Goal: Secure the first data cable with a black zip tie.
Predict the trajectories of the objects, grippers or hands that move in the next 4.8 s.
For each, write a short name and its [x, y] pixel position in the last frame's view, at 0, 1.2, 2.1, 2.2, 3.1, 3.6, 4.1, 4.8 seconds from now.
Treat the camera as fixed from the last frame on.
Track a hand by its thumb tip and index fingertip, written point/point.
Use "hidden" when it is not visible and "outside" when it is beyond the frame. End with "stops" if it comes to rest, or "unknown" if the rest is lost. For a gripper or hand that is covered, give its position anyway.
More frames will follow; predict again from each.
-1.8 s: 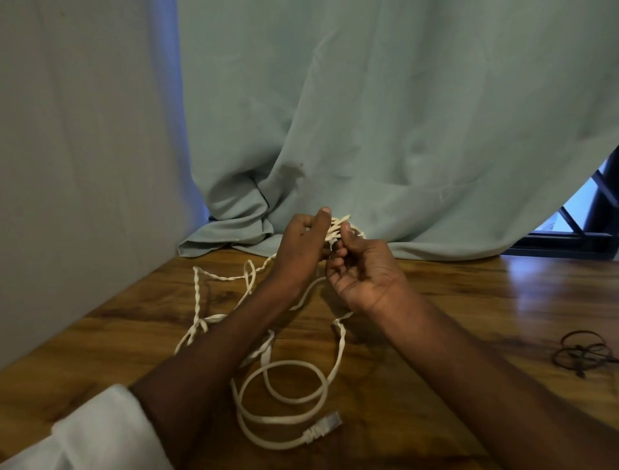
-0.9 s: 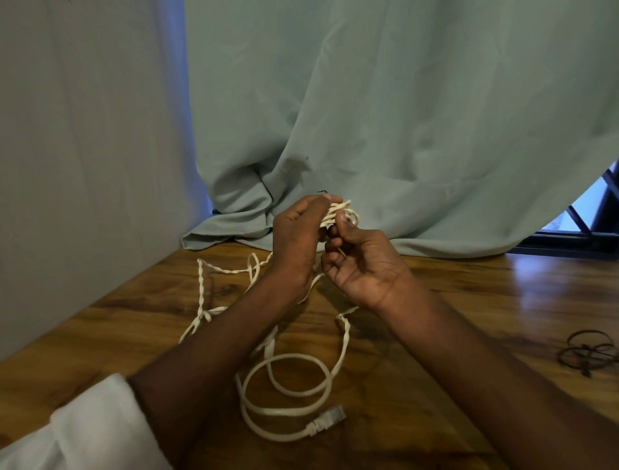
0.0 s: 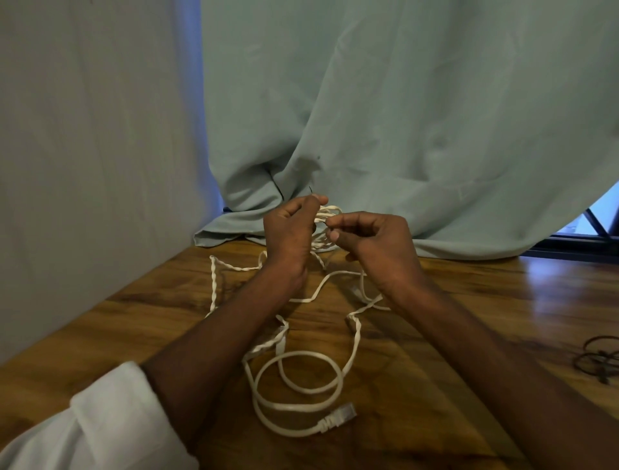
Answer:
coiled white data cable: [325, 227] [346, 242] [352, 253] [350, 254] [345, 261] stops
black zip tie: [317, 205] [346, 207] [349, 224] [347, 222] [348, 232] [346, 230] [357, 233] [352, 231]
left hand: [319, 203]/[325, 201] [348, 209]/[353, 213] [346, 213]/[349, 228] [344, 215]/[349, 226] [345, 222]/[348, 233] [342, 231]/[341, 237] [351, 221]/[353, 234] [346, 217]/[354, 229]
right hand: [333, 231]/[330, 220] [356, 216]/[363, 209] [353, 212]/[357, 205] [352, 213]/[354, 206] [351, 218]/[356, 209] [354, 235]/[353, 219] [361, 230]/[366, 224] [354, 231]/[357, 225]

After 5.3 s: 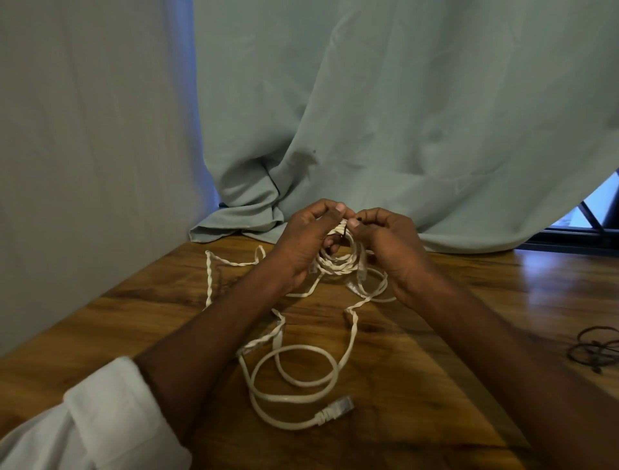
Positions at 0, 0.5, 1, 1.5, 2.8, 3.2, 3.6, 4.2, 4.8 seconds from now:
black zip tie: [345, 228] [348, 229] [351, 219] [341, 211] [352, 221] [353, 224] [352, 224] [351, 226] [353, 230]
left hand: [340, 208]/[350, 217] [344, 205]/[349, 235] [347, 217]/[347, 219] [335, 212]/[336, 217] [346, 223]/[346, 227] [347, 223]/[346, 227] [346, 226]/[345, 230] [347, 229]/[345, 232] [345, 231]/[347, 233]
right hand: [351, 224]/[349, 224] [354, 225]/[357, 221] [357, 221]/[361, 215] [355, 214]/[361, 209] [355, 226]/[358, 216] [359, 227]/[359, 217] [357, 227]/[359, 216] [356, 229]/[355, 220] [362, 227]/[359, 226]

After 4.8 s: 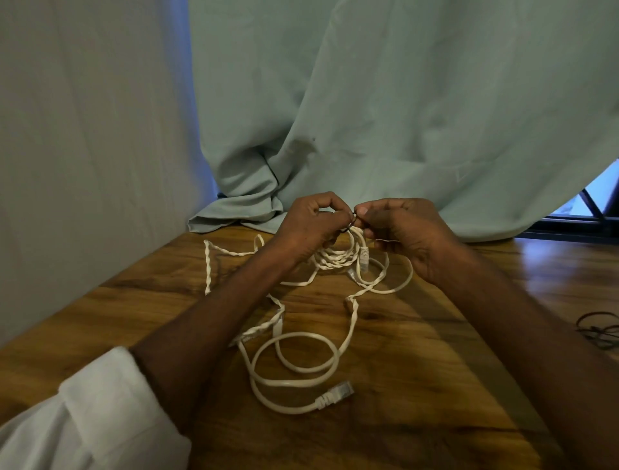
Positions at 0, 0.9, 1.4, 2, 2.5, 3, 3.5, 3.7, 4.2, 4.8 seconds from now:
coiled white data cable: [341, 248] [347, 247] [346, 245] [336, 238] [342, 231] [335, 227] [342, 234] [347, 232] [351, 234] [352, 225]
black zip tie: [353, 218] [358, 214] [356, 210] [341, 209] [339, 204] [331, 213] [348, 212] [351, 210] stops
left hand: [345, 219]/[347, 221] [352, 210]/[359, 213] [351, 205]/[359, 209] [338, 198]/[348, 203] [333, 197]/[340, 198] [326, 202]/[335, 202] [342, 201]/[354, 206] [338, 207]/[351, 200] [340, 201]/[351, 199] [339, 202]/[346, 198]
right hand: [363, 214]/[360, 213] [380, 211]/[367, 210] [376, 207]/[363, 208] [348, 218]/[343, 223] [359, 208]/[349, 211] [339, 228]/[345, 204] [356, 216]/[354, 213] [363, 212]/[358, 210] [361, 209]/[354, 206] [362, 207]/[357, 205]

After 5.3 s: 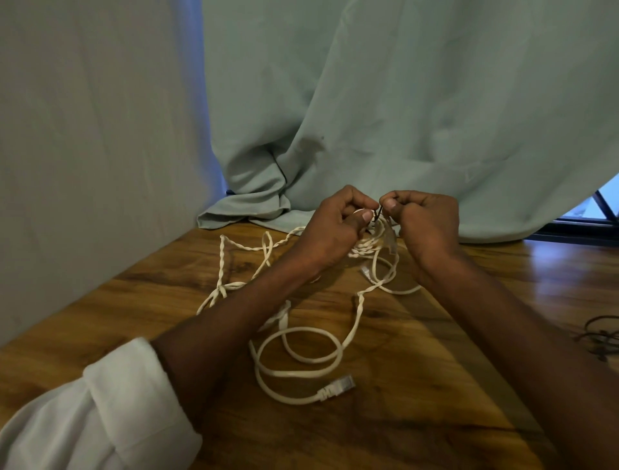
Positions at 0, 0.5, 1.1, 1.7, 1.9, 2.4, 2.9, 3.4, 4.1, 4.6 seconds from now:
coiled white data cable: [371, 235] [354, 234] [362, 227] [373, 228] [370, 227] [358, 226] [355, 226] [373, 229] [359, 241] [350, 232]
black zip tie: [376, 212] [356, 207] [362, 208] [377, 207] [373, 206] [359, 200] [359, 202] [370, 210] [366, 211] [349, 202]
left hand: [365, 211]/[372, 207] [347, 205]/[357, 201] [349, 205]/[358, 202] [378, 213]/[369, 202] [370, 212]/[365, 203] [349, 202]/[352, 196] [346, 201]/[358, 193] [353, 211]/[362, 207] [354, 214]/[367, 208] [343, 214]/[349, 210]
right hand: [386, 202]/[382, 198] [367, 211]/[363, 205] [372, 204]/[369, 198] [382, 198]/[378, 196] [380, 197]/[374, 194] [372, 197]/[367, 193] [370, 199]/[368, 196] [382, 199]/[374, 197] [373, 194]/[371, 194] [368, 201]/[362, 195]

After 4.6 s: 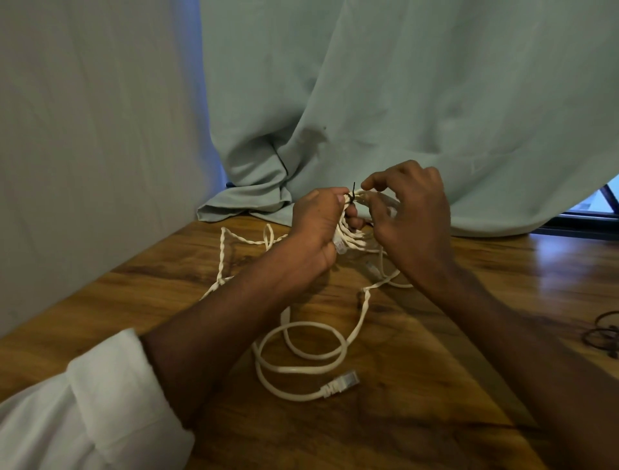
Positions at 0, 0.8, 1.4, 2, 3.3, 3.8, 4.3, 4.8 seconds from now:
coiled white data cable: [353, 225] [371, 230] [367, 243] [371, 240] [371, 242] [362, 231] stops
black zip tie: [352, 194] [369, 188] [366, 197] [365, 210] [360, 207] [354, 204] [359, 201] [360, 199]
left hand: [346, 206]/[352, 202] [352, 202]/[363, 194] [355, 212]/[363, 204] [353, 214]/[362, 206] [352, 208]/[357, 199] [341, 202]/[349, 197] [343, 202]/[354, 197] [343, 200]/[359, 196]
right hand: [372, 192]/[366, 186] [372, 191]/[368, 188] [365, 197]/[367, 190] [373, 201]/[368, 202] [366, 208]/[368, 214] [365, 205]/[359, 195] [373, 195]/[365, 190] [369, 197]/[364, 188]

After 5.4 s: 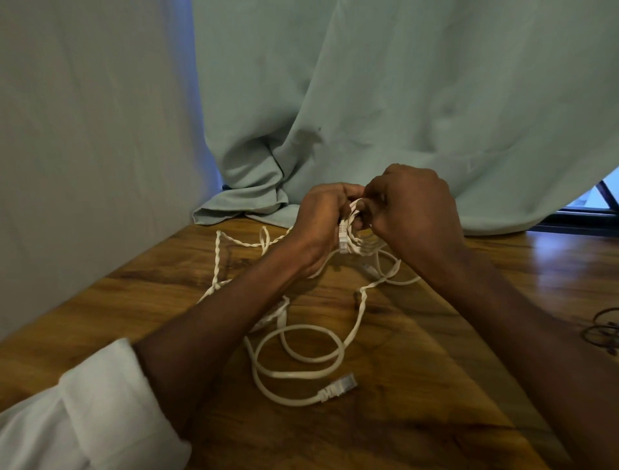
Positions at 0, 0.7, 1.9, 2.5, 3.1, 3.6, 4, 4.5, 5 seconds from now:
coiled white data cable: [358, 229] [360, 233] [371, 222] [377, 227] [373, 228] [368, 236] [372, 236] [373, 227] [371, 224]
left hand: [345, 216]/[372, 200] [347, 224]/[371, 211] [357, 209]/[368, 194] [362, 204]/[360, 198] [361, 195]/[358, 193] [350, 195]/[348, 200] [353, 200]/[355, 208] [356, 188]/[365, 200] [351, 190]/[355, 189]
right hand: [365, 195]/[366, 191] [370, 210]/[365, 191] [385, 197]/[378, 186] [382, 202]/[377, 195] [377, 202]/[374, 194] [365, 210]/[365, 199] [368, 208]/[364, 199] [379, 200]/[375, 191] [379, 200]/[374, 187]

